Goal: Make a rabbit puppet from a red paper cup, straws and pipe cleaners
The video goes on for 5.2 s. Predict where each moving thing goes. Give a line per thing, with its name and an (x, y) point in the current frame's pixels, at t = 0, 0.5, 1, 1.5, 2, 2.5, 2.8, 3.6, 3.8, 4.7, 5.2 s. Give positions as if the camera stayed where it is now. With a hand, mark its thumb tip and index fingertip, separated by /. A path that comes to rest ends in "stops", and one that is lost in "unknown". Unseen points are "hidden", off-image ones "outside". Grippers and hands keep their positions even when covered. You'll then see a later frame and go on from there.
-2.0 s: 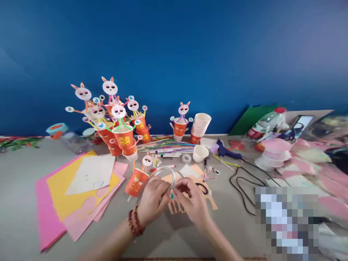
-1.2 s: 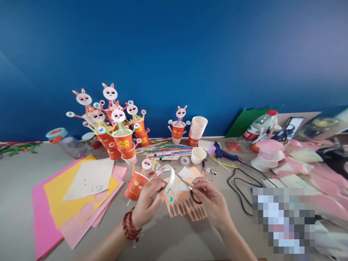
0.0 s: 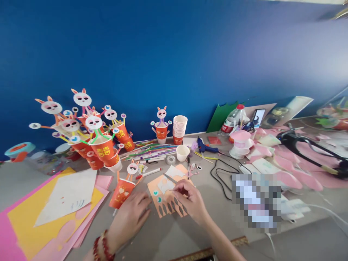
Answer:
white tape roll: (137, 212) (129, 214) (129, 214) (129, 214) (129, 214) (129, 214) (129, 214) (129, 214) (129, 214) hidden hidden
left hand: (148, 208)/(154, 203) (155, 195)/(158, 195) (155, 195)/(158, 191) (154, 195)/(157, 192) (155, 196)/(157, 194) (153, 193)/(155, 195) (155, 197)/(158, 200) (157, 202)/(159, 191) (160, 201)/(162, 190) stops
right hand: (177, 192)/(175, 193) (173, 190)/(171, 190) (172, 190)/(170, 192) (171, 191)/(170, 192) (172, 190)/(170, 192) (170, 191)/(171, 192) (172, 191)/(173, 190) (164, 192)/(164, 182) (164, 192)/(164, 182) (163, 194)/(166, 196) (161, 194)/(165, 196)

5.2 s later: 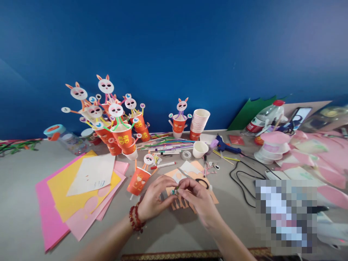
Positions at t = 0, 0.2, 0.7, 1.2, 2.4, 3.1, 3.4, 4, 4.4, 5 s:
paper circle with teal heart: (177, 189) (177, 189) (176, 189) (176, 189) (175, 189) (176, 185) (171, 182) (170, 183) stops
left hand: (176, 196)/(179, 186) (177, 196)/(180, 186) (176, 196)/(180, 186) (175, 193)/(174, 188) (173, 191)/(172, 195) (174, 190)/(176, 182) (172, 185)/(173, 180) (171, 186)/(174, 182) stops
right hand: (179, 189)/(182, 191) (179, 189)/(181, 190) (178, 188)/(180, 191) (179, 188)/(180, 190) (181, 190)/(180, 189) (182, 184)/(180, 187) (179, 196)/(174, 193) (179, 195)/(176, 194) (180, 196)/(176, 195) (181, 194)/(178, 192)

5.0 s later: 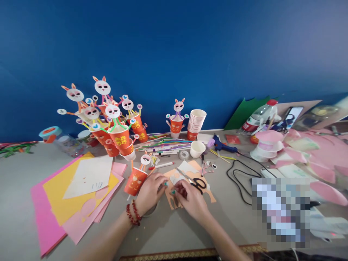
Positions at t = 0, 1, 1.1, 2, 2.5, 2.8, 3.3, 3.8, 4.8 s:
white tape roll: (148, 207) (148, 207) (148, 207) (148, 207) (148, 207) (148, 207) (148, 207) (149, 202) (164, 191)
paper circle with teal heart: (173, 192) (173, 189) (173, 190) (173, 189) (167, 182) (169, 186) (176, 191) (170, 195) hidden
left hand: (167, 185)/(170, 182) (173, 193)/(175, 188) (173, 193)/(176, 188) (173, 194)/(175, 187) (168, 186)/(169, 179) (171, 192)/(175, 186) (175, 194)/(178, 186) (153, 212)/(151, 207) (164, 200)/(166, 200)
right hand: (179, 194)/(176, 191) (176, 187)/(179, 194) (176, 188)/(179, 194) (178, 190)/(179, 195) (182, 183)/(182, 186) (185, 184)/(185, 187) (179, 191)/(180, 197) (176, 193)/(174, 197) (179, 196)/(174, 192)

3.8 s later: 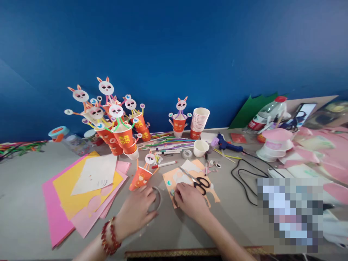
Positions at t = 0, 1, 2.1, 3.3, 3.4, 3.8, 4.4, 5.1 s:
white tape roll: (151, 199) (165, 189) (162, 183) (155, 193) (153, 198) (148, 196) stops
left hand: (156, 210)/(154, 204) (167, 198)/(169, 198) (167, 196)/(173, 193) (151, 201)/(155, 197) (153, 212)/(159, 208) (163, 205)/(166, 202) (173, 195)/(173, 192) (175, 188)/(175, 191)
right hand: (179, 192)/(177, 195) (182, 194)/(177, 190) (177, 192)/(175, 194) (190, 187)/(188, 187) (188, 189)/(186, 189) (181, 190)/(180, 192) (182, 190)/(179, 185) (181, 189)/(181, 184)

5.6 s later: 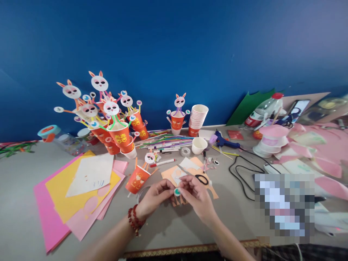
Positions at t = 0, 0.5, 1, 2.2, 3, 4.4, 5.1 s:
paper circle with teal heart: (177, 191) (181, 188) (176, 193) (174, 189) stops
left hand: (175, 189)/(174, 192) (174, 189)/(176, 188) (174, 188)/(174, 192) (174, 188)/(171, 189) stops
right hand: (179, 188)/(181, 181) (184, 185)/(184, 179) (179, 188)/(179, 182) (179, 187)/(179, 177) (175, 189)/(176, 190) (178, 187)/(173, 186) (173, 186)/(176, 188)

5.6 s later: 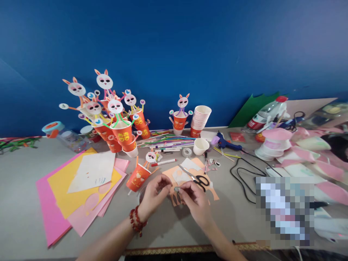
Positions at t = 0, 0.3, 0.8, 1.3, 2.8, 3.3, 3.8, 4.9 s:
right hand: (180, 188)/(181, 192) (184, 185)/(185, 184) (180, 188)/(180, 187) (184, 187)/(182, 184) (176, 179)/(178, 183) stops

